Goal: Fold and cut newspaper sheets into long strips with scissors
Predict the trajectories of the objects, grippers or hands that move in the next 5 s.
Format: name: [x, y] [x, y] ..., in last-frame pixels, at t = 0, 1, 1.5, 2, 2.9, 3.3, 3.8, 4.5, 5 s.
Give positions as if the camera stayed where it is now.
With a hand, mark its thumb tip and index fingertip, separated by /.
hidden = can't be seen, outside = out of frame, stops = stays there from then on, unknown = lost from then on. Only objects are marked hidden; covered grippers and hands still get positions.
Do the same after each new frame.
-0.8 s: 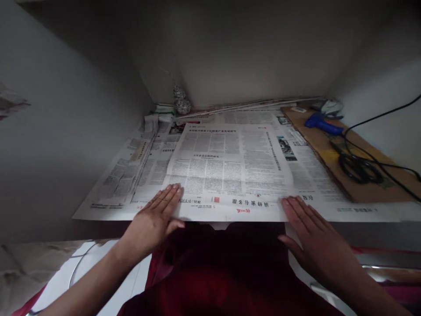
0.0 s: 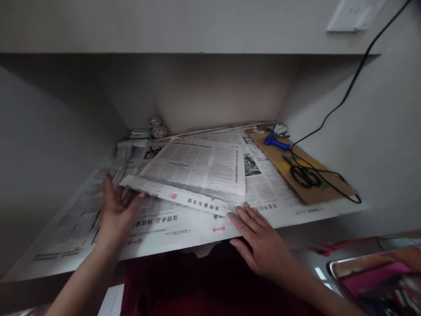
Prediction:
newspaper sheet: [196, 171] [194, 179] [194, 179] [195, 180] [194, 179] [196, 179] [198, 180] stops
black scissors: [301, 172] [297, 171] [276, 221] [269, 232] [262, 229] [262, 229] [256, 225] [252, 224] [245, 221]
left hand: [143, 193]/[108, 180] [218, 213]/[213, 201] [221, 211]/[216, 203] [229, 219]/[216, 206] [229, 220]/[217, 204] [229, 220]/[217, 204] [219, 216]/[210, 200] stops
right hand: [235, 240]/[229, 215] [298, 177]/[310, 179] [275, 233]/[275, 231] [261, 237]/[267, 251] [255, 245]/[269, 241] [256, 243]/[268, 243] [247, 237]/[260, 241] [241, 235]/[255, 240] [236, 234]/[251, 235]

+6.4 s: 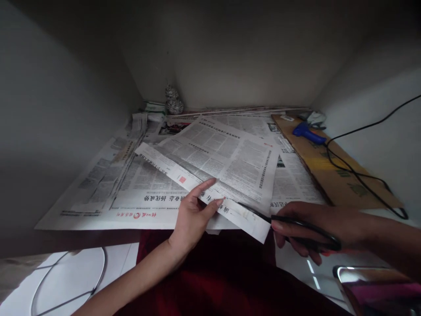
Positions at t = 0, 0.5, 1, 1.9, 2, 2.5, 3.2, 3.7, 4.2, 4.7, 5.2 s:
newspaper sheet: [219, 165] [218, 165] [221, 166] [223, 166] [223, 166] [225, 166] [230, 166] [232, 165] [235, 166] [238, 165] [234, 166]
black scissors: [282, 223] [275, 221] [262, 213] [261, 218] [260, 218] [262, 217] [258, 213] [261, 210] [252, 207] [253, 209] [247, 204]
left hand: [222, 199]/[215, 180] [219, 199]/[211, 180] [221, 203]/[213, 180] [223, 204]/[215, 180] [223, 203]/[215, 181] [222, 202]/[214, 180] [219, 199]/[212, 178] [212, 193]/[204, 174] [215, 198]/[209, 176] [207, 191]/[201, 174] [207, 194]/[201, 175]
right hand: [268, 230]/[282, 246] [265, 217]/[277, 244] [250, 208]/[268, 242] [244, 227]/[262, 234] [244, 226]/[262, 234] [247, 225]/[268, 230] [245, 223]/[256, 229] [248, 221]/[259, 227] [239, 216]/[250, 224] [244, 223]/[256, 222] [235, 218]/[249, 217]

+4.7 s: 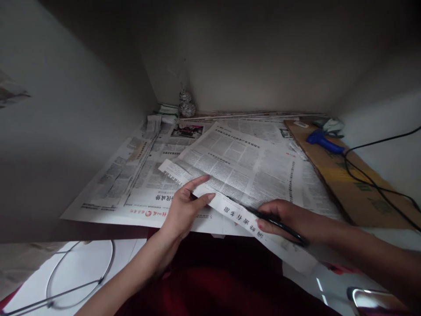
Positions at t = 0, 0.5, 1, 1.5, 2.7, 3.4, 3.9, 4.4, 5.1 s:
black scissors: [263, 217] [258, 212] [247, 207] [246, 208] [240, 204] [238, 204] [232, 200] [231, 201] [225, 201]
right hand: [254, 231]/[266, 231] [245, 225]/[259, 225] [237, 220]/[250, 222] [238, 222]/[250, 222] [230, 220]/[244, 220] [228, 218]/[242, 218] [220, 213]/[233, 215] [218, 214]/[232, 213] [214, 215]/[229, 213]

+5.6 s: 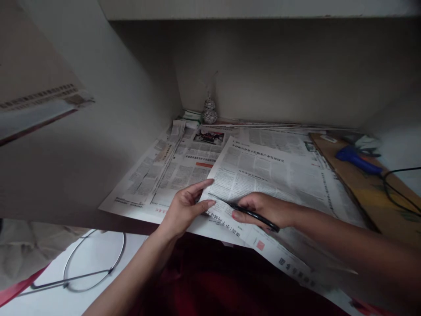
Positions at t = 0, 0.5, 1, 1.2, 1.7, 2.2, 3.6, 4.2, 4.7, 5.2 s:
newspaper sheet: [273, 185] [273, 185] [273, 185] [253, 171] stops
black scissors: [243, 211] [243, 213] [237, 210] [234, 207] [286, 200] [255, 225] [269, 161] [293, 148] [268, 172] [265, 177]
long newspaper strip: hidden hidden hidden [248, 245] [217, 225] [236, 216] [249, 148] [246, 148] [221, 129] [226, 131]
left hand: [216, 202]/[213, 181] [217, 205]/[214, 181] [218, 207]/[217, 182] [216, 202]/[214, 177] [192, 176]/[183, 157] [225, 144]/[213, 133] [258, 148]/[249, 147] [255, 145]/[250, 139] [229, 126]/[223, 120] [232, 130]/[228, 123]
right hand: [229, 218]/[246, 225] [231, 225]/[250, 224] [223, 221]/[242, 219] [223, 219]/[241, 217] [270, 204]/[281, 210] [243, 262]/[248, 230] [252, 165]/[258, 166] [299, 140]/[277, 156] [270, 166]/[255, 180] [267, 171]/[252, 186]

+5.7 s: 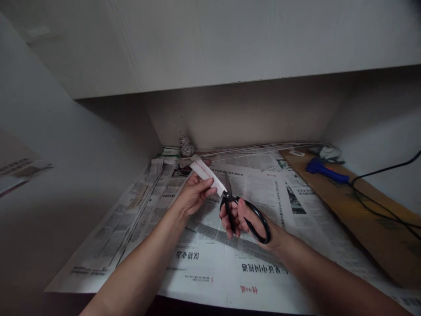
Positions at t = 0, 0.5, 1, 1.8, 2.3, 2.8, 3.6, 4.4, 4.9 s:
long newspaper strip: [203, 172] [200, 171] [201, 173] [204, 176] [206, 179] [206, 179] [207, 179] [210, 178] [211, 184]
left hand: [215, 179]/[210, 164] [213, 179]/[208, 165] [201, 167]/[204, 171] unknown
right hand: [237, 197]/[222, 217] [239, 199]/[230, 224] [236, 197]/[229, 222] [230, 204]/[222, 224] [232, 202]/[229, 227] [225, 205]/[229, 226] [226, 206]/[229, 224] [229, 203]/[228, 225] [223, 206]/[232, 225]

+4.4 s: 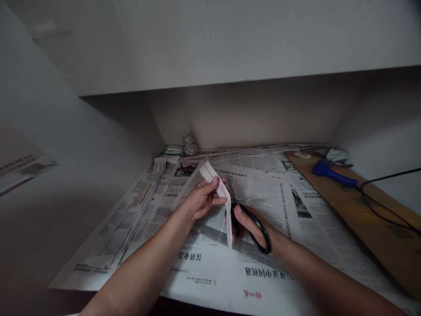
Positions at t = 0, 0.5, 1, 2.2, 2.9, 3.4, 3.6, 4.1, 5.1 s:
long newspaper strip: [214, 178] [215, 184] [224, 190] [224, 193] [222, 193] [225, 201] [223, 204] [232, 216] [237, 229]
left hand: [218, 179]/[223, 181] [218, 178]/[218, 179] [223, 182]/[224, 183] [225, 185]/[223, 181] [217, 178]/[217, 179] [223, 182]/[220, 183] [211, 172]/[212, 173] [220, 180]/[219, 180] [222, 182]/[221, 183]
right hand: [234, 206]/[232, 228] [228, 208]/[236, 227] [238, 201]/[232, 225] [237, 202]/[237, 228] [232, 204]/[231, 227] [229, 205]/[234, 223] [226, 209]/[234, 224] unknown

